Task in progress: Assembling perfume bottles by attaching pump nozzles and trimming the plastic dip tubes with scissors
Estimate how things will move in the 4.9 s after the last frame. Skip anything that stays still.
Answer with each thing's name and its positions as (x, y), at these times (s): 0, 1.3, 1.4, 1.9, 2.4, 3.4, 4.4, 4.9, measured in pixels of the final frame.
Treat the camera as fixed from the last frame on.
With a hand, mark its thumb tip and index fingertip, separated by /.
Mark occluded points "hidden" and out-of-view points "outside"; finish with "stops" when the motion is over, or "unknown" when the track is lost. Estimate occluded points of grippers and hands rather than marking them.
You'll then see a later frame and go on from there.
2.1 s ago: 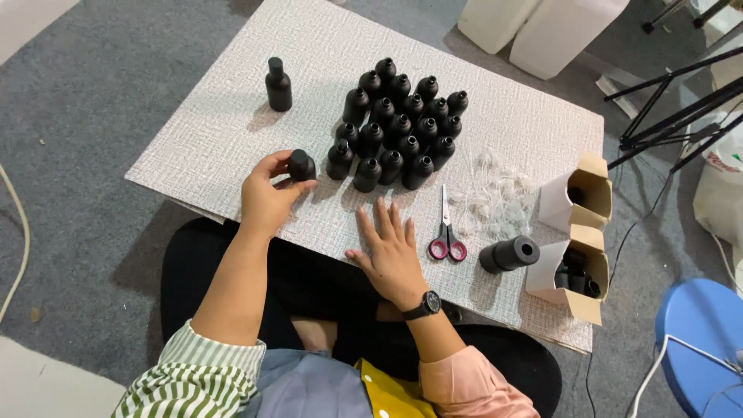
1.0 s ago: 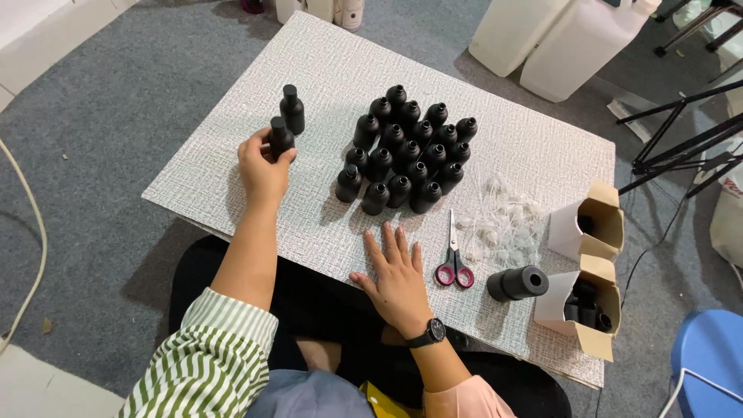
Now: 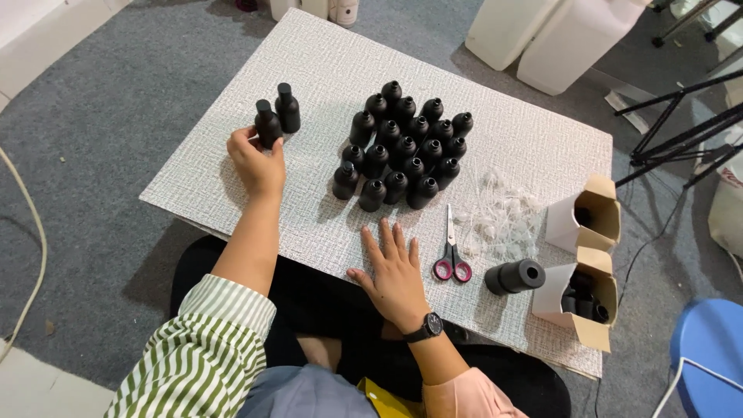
left hand: (281, 141)/(254, 131) (461, 273)/(460, 234) (462, 272)/(454, 230) (439, 262)/(434, 229) (377, 210)/(397, 201) (407, 230)/(416, 219) (469, 246)/(466, 241) (465, 234)/(464, 231)
right hand: (345, 269)/(366, 227) (504, 277)/(524, 253) (503, 260)/(526, 239) (463, 249)/(467, 236) (395, 290)/(393, 275) (473, 236)/(470, 224) (535, 279)/(530, 279) (521, 270)/(515, 263)

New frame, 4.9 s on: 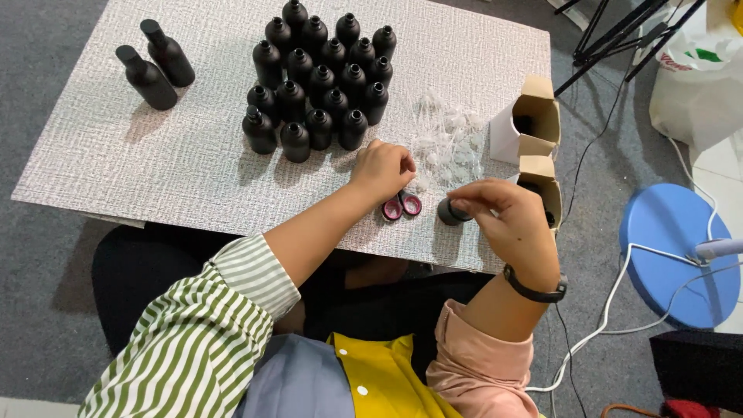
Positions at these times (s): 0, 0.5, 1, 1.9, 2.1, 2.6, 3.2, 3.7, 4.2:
black and pink scissors: (399, 197) (399, 197) (399, 197) (399, 197) (399, 197) (386, 194) (377, 195) (373, 196) (391, 163)
clear pump nozzle with dip tube: hidden hidden hidden (423, 144) (418, 144) (396, 151) (367, 168) (353, 169) (339, 88)
left hand: (411, 175)/(409, 172) (411, 173)/(403, 151) (410, 169)/(406, 167) (409, 144)/(412, 144) (403, 144)/(407, 143) (380, 154)/(381, 150) (349, 171)/(354, 165) (333, 179)/(337, 168) (324, 144)/(329, 135)
right hand: (461, 203)/(454, 197) (459, 185)/(460, 177) (404, 207)/(410, 190) (386, 185)/(407, 169) (384, 189)/(408, 172) (397, 205)/(405, 194) (392, 203)/(411, 200) (392, 219)/(409, 218) (401, 204)/(404, 209)

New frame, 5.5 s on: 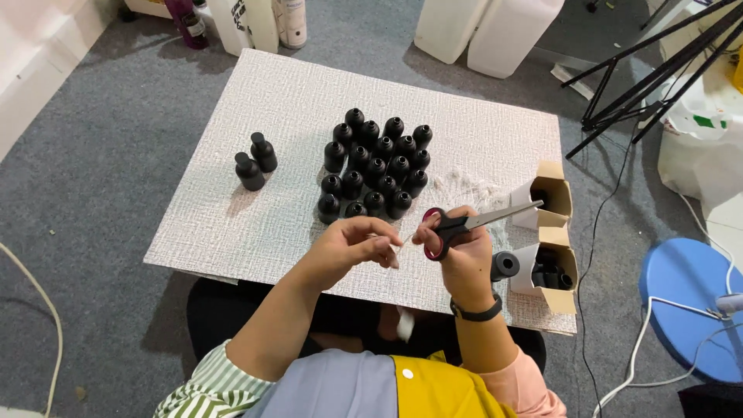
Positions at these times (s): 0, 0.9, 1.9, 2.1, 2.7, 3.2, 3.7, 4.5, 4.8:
black and pink scissors: (464, 223) (448, 236) (415, 252) (416, 253) (405, 256) (391, 260) (388, 257) (389, 250) (388, 248)
clear pump nozzle with dip tube: (397, 279) (386, 279) (357, 278) (348, 286) (376, 221) (378, 223) (378, 235) (371, 226) (369, 224)
left hand: (385, 243)/(395, 240) (385, 242)/(388, 235) (383, 237)/(386, 229) (388, 244)/(387, 234) (368, 225)/(379, 221) (383, 238)/(380, 224) (385, 241)/(379, 231) (381, 238)/(373, 224) (376, 238)/(370, 224)
right hand: (418, 230)/(441, 227) (409, 247)/(429, 235) (391, 273)/(403, 256) (390, 276)/(403, 258) (386, 282)/(395, 260) (375, 283)/(385, 266) (374, 285)/(384, 267) (375, 280)/(395, 259) (376, 279)/(399, 259)

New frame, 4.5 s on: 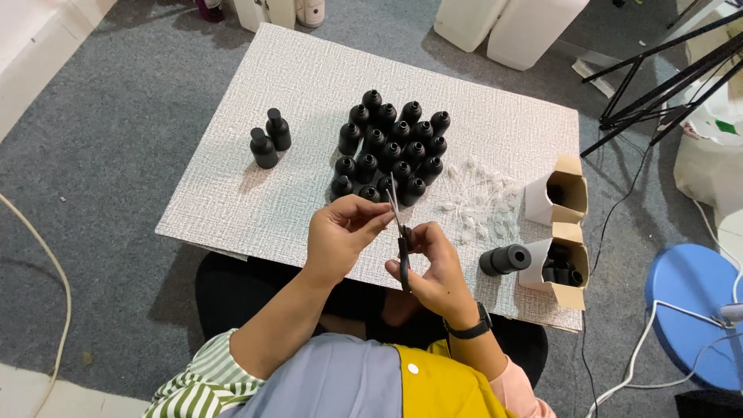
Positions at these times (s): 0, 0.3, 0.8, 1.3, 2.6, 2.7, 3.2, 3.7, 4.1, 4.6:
black and pink scissors: (402, 235) (401, 233) (402, 232) (402, 232) (407, 249) (411, 249) (426, 245) (424, 246) (444, 239) (441, 242)
clear pump nozzle with dip tube: (385, 209) (383, 208) (383, 211) (383, 213) (402, 233) (406, 233) (430, 220) (431, 219) (427, 210) (400, 215)
left hand: (395, 222)/(388, 207) (390, 221)/(384, 207) (388, 225)/(387, 209) (389, 226)/(387, 213) (404, 242)/(402, 234) (407, 239)/(405, 232) (427, 231)/(430, 225) (427, 233)/(427, 228) (417, 219)/(417, 209) (394, 205)/(396, 199)
right hand: (386, 264)/(407, 244) (387, 263)/(411, 245) (389, 261)/(412, 248) (388, 261)/(413, 249) (393, 266)/(411, 271) (397, 262)/(412, 271) (413, 249)/(422, 266) (413, 248)/(421, 267) (429, 243)/(437, 257) (444, 263)/(458, 271)

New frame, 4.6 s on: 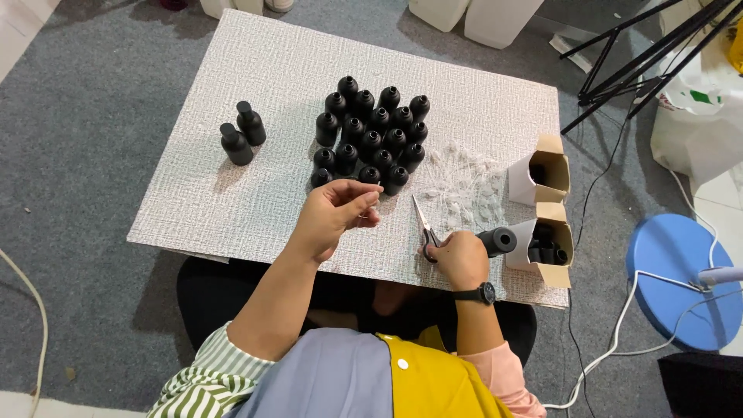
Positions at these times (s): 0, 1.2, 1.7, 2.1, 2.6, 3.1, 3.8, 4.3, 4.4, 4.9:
black and pink scissors: (426, 230) (439, 201) (433, 196) (441, 198) (429, 219) (426, 229) stops
clear pump nozzle with dip tube: (381, 206) (370, 212) (368, 222) (369, 222) (363, 216) (361, 213) (368, 209) (417, 177) (416, 175) (420, 170)
left hand: (374, 196)/(376, 189) (349, 186)/(352, 184) (338, 190)/(342, 187) (338, 192)/(344, 188) (334, 192)/(340, 186) (330, 189)/(335, 182) (334, 188)/(338, 183) (364, 205)/(340, 185) (365, 204)/(343, 183) (362, 211)/(343, 182)
right hand: (430, 250)/(445, 257) (431, 197)/(437, 213) (426, 194)/(432, 211) (434, 194)/(441, 211) (433, 237)/(452, 238) (436, 250)/(446, 249) (422, 217)/(412, 196) (439, 212)/(436, 201) (441, 214)/(441, 202) (447, 218)/(456, 205)

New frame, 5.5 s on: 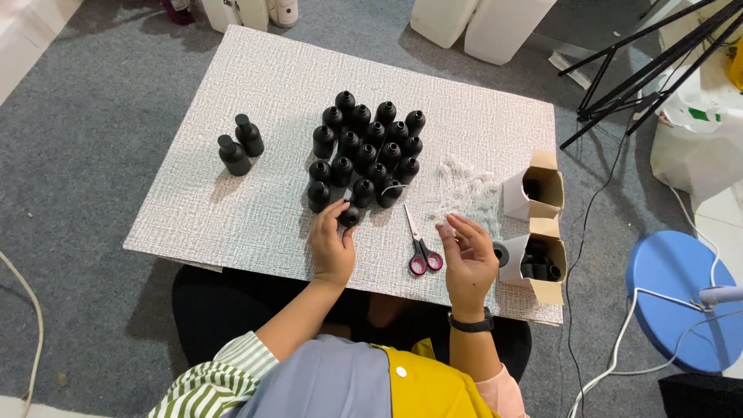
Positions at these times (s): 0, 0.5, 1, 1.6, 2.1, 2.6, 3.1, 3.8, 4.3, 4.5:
clear pump nozzle with dip tube: (413, 192) (429, 174) (415, 177) (408, 178) (396, 202) (391, 208) (385, 210) (379, 215) stops
open-necked black bottle: (348, 216) (351, 209) (344, 202) (338, 201) (338, 209) (336, 214) (331, 216) (338, 222) (344, 229) (345, 228)
left hand: (358, 225)/(349, 205) (362, 224)/(352, 189) (357, 222)/(343, 183) (353, 221)/(341, 185) (356, 227)/(352, 192) (350, 230)/(352, 198) (344, 230)/(351, 201) (351, 234)/(359, 207) (346, 221)/(356, 215) (342, 213)/(355, 218)
right hand: (443, 228)/(450, 216) (476, 211)/(486, 205) (456, 212)/(467, 206) (447, 213)/(455, 206) (431, 209)/(426, 202) (421, 210)/(413, 208) (411, 209)/(403, 207) (386, 215)/(381, 214) (385, 217)/(377, 215) (385, 219)/(384, 205)

